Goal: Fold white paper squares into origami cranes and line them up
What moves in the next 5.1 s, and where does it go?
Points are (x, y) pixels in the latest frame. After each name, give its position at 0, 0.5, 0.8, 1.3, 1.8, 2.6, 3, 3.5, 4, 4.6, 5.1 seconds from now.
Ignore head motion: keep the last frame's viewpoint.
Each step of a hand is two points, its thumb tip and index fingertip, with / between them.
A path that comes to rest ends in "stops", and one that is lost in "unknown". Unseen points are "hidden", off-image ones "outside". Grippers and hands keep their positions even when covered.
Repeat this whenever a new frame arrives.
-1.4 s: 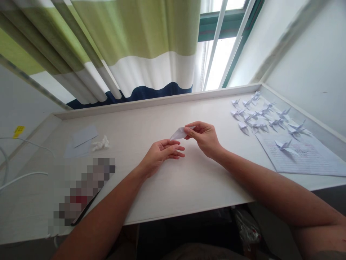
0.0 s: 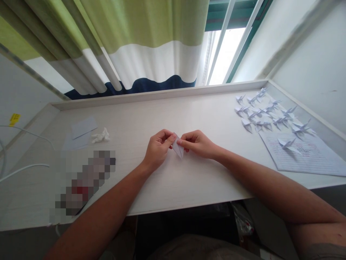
partly folded white origami paper: (178, 147) (178, 148) (180, 149) (180, 149) (180, 150) (181, 141) (178, 145) (177, 137) (178, 146) (178, 145) (178, 143)
left hand: (178, 136)/(175, 141) (181, 138)/(177, 139) (184, 141)/(181, 143) (183, 142)/(180, 143) (184, 142)/(180, 144) (180, 145)/(179, 148) (177, 145)/(174, 148) (175, 137)/(177, 140) (178, 147)/(179, 150) (176, 145)/(178, 149) (176, 144)/(176, 147)
right hand: (175, 143)/(183, 151) (176, 139)/(177, 143) (178, 139)/(181, 141) (180, 139)/(182, 142) (180, 140)/(181, 143) (181, 144)/(178, 142) (181, 144)/(177, 143) (180, 139)/(176, 140) (180, 147)/(179, 150) (180, 144)/(181, 147) (181, 144)/(181, 146)

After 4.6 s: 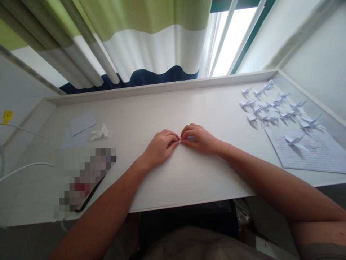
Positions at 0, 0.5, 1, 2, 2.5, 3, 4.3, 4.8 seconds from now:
left hand: (178, 142)/(180, 147) (177, 141)/(177, 144) (176, 140)/(176, 135) (179, 143)/(181, 143) (178, 144)/(182, 145) (178, 145)/(183, 144) (176, 146)/(179, 146) (177, 146)/(178, 147)

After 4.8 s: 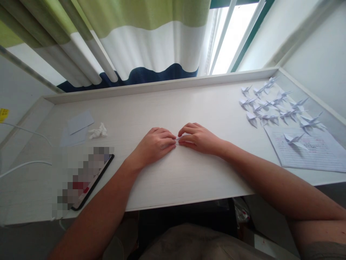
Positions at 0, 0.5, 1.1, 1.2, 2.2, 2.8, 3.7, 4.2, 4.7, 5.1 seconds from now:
left hand: (175, 145)/(177, 146) (176, 142)/(176, 144) (175, 142)/(177, 145) (176, 141)/(176, 144) (177, 140)/(180, 142) (177, 140)/(180, 142) (178, 138)/(178, 143) (178, 138)/(177, 142) (179, 140)/(177, 140) (177, 137)/(178, 139)
right hand: (180, 144)/(179, 145) (180, 142)/(178, 145) (180, 141)/(180, 145) (180, 140)/(181, 144) (182, 138)/(178, 141) (182, 138)/(180, 139) (183, 138)/(188, 140) (185, 141)/(184, 144) (183, 137)/(183, 140) (185, 138)/(183, 139)

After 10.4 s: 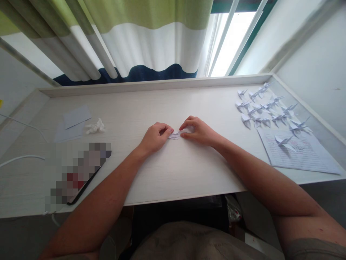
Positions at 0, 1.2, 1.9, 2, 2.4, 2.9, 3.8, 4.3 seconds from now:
left hand: (171, 130)/(173, 133) (169, 138)/(170, 139) (168, 133)/(169, 136) (167, 132)/(167, 134) (171, 135)/(171, 131) (170, 136)/(171, 128) (172, 135)/(172, 128) (169, 127)/(171, 128)
right hand: (182, 134)/(179, 132) (176, 135)/(173, 138) stops

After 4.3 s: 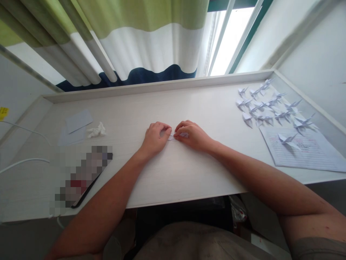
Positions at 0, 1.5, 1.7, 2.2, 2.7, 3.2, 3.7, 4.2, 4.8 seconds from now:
left hand: (169, 129)/(171, 130) (172, 135)/(174, 135) (170, 133)/(172, 136) (173, 133)/(173, 134) (172, 139)/(175, 141) (176, 141)/(178, 144) (175, 139)/(177, 139) (175, 138)/(176, 136) (175, 138)/(176, 136)
right hand: (176, 137)/(174, 139) (177, 139)/(174, 134) (177, 139)/(175, 137) (178, 136)/(177, 134) (179, 141)/(178, 142) (179, 141)/(177, 145) (179, 138)/(179, 141) (179, 138)/(178, 139) (186, 134)/(181, 134)

